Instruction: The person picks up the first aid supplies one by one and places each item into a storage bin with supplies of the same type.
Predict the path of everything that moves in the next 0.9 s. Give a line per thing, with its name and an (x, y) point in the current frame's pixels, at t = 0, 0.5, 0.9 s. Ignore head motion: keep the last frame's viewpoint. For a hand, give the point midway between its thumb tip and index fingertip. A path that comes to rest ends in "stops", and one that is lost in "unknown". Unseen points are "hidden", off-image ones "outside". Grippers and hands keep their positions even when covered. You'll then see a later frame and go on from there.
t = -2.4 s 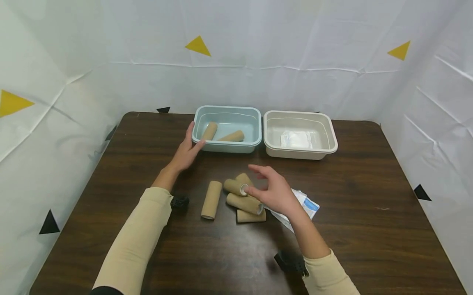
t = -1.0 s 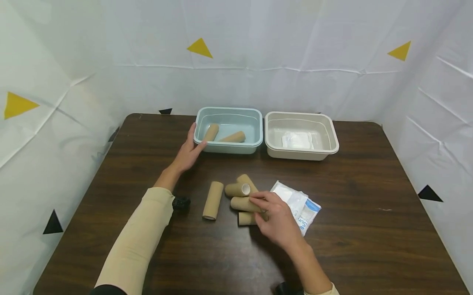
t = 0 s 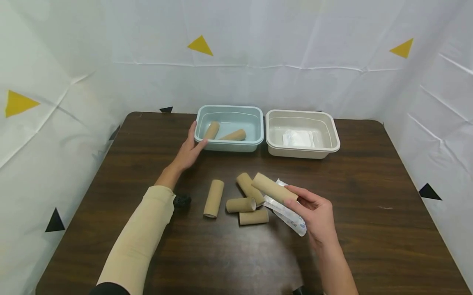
brown cardboard-colored bandage roll: (274, 189) (280, 178) (272, 153)
right hand: (284, 192) (292, 181) (280, 154)

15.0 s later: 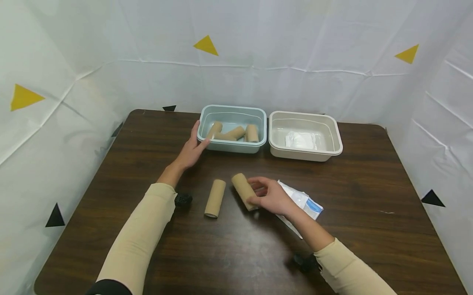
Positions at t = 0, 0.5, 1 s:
brown cardboard-colored bandage roll: (245, 192) (244, 166) (251, 140)
right hand: (249, 188) (251, 164) (256, 139)

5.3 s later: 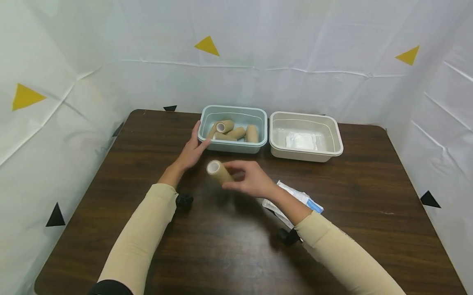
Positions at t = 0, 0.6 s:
brown cardboard-colored bandage roll: (221, 174) (251, 129)
right hand: (224, 175) (253, 130)

